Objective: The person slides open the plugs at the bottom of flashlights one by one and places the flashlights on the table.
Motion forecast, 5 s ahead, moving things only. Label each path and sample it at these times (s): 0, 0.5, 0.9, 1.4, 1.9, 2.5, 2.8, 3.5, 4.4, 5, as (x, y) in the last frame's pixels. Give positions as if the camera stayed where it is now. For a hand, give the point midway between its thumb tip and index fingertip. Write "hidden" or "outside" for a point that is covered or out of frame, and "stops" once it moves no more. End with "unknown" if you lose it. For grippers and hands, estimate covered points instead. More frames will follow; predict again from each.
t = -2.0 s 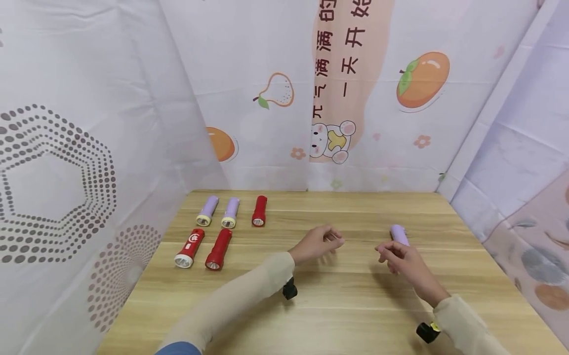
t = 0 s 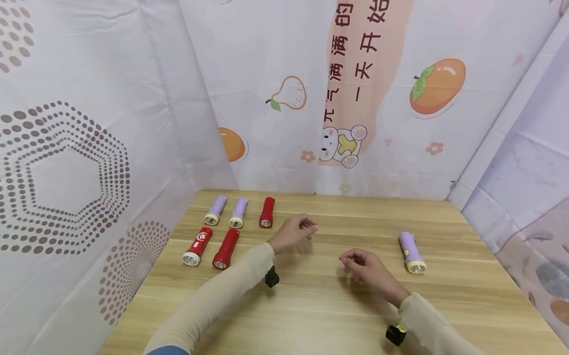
left hand: (317, 228) (300, 218) (286, 210) (270, 202) (262, 198) stops
right hand: (341, 262) (325, 261) (316, 255) (304, 248) (290, 240) (277, 229) (274, 226) (265, 225) stops

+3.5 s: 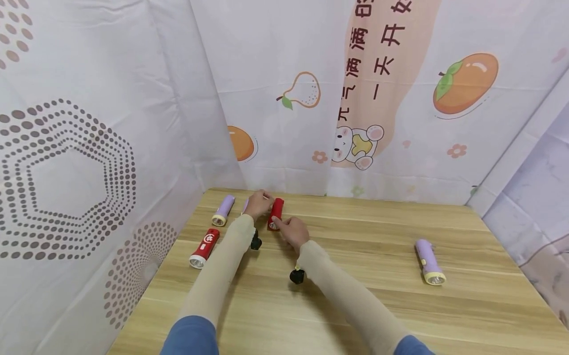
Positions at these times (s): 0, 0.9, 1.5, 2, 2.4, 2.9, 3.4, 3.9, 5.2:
red flashlight: (276, 213) (274, 213) (275, 214) (277, 215) (279, 220) (287, 231) (298, 242) (311, 261) (322, 276)
left hand: (270, 200) (271, 202) (271, 198) (273, 198) (276, 201) (281, 207) (292, 217) (305, 231) (316, 248)
right hand: (274, 228) (272, 227) (273, 228) (275, 228) (278, 232) (285, 241) (297, 253) (309, 271) (322, 288)

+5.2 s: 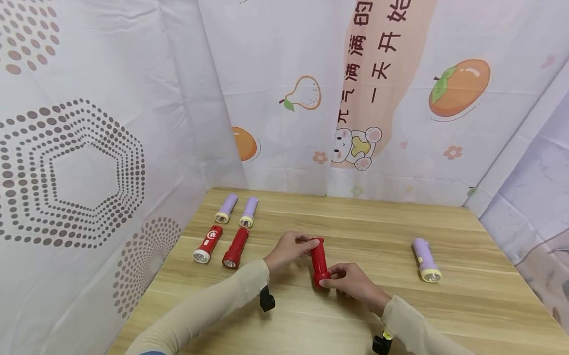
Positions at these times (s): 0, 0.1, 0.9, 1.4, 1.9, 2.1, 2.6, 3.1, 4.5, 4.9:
red flashlight: (319, 262) (319, 262) (322, 264) (324, 269) (325, 275) (326, 277) stops
left hand: (316, 244) (316, 245) (319, 247) (322, 255) (326, 263) (327, 267) (329, 275) (329, 276) (326, 269) (327, 269)

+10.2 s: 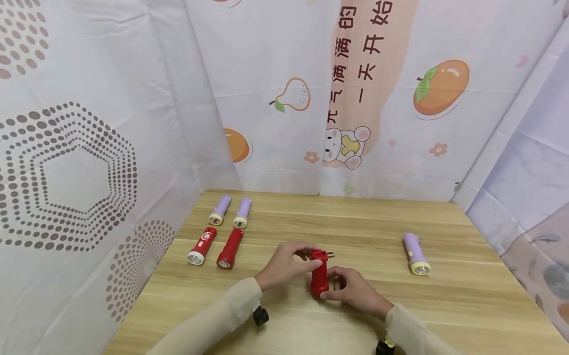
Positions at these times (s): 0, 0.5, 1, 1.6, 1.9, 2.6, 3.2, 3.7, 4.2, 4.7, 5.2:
red flashlight: (319, 273) (323, 269) (328, 265) (337, 261) (340, 260) (352, 259) (364, 257) (373, 255) (379, 254) (386, 252) (389, 249)
left hand: (320, 260) (322, 253) (327, 249) (334, 243) (339, 243) (352, 242) (364, 240) (373, 238) (379, 239) (384, 237) (387, 236)
right hand: (320, 292) (325, 287) (329, 284) (339, 281) (343, 279) (354, 277) (367, 275) (375, 274) (382, 271) (387, 268) (392, 267)

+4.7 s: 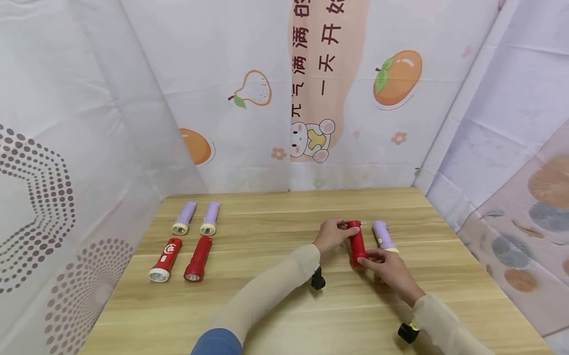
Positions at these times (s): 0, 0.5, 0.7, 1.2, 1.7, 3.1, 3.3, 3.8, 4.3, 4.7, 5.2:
left hand: (355, 228) (358, 226) (358, 226) (358, 226) (358, 229) (346, 227) (342, 230) (330, 246) (317, 256) (315, 264) (304, 260)
right hand: (360, 259) (364, 258) (366, 256) (367, 250) (366, 248) (366, 249) (364, 249) (350, 251) (332, 260) (329, 263) (322, 263)

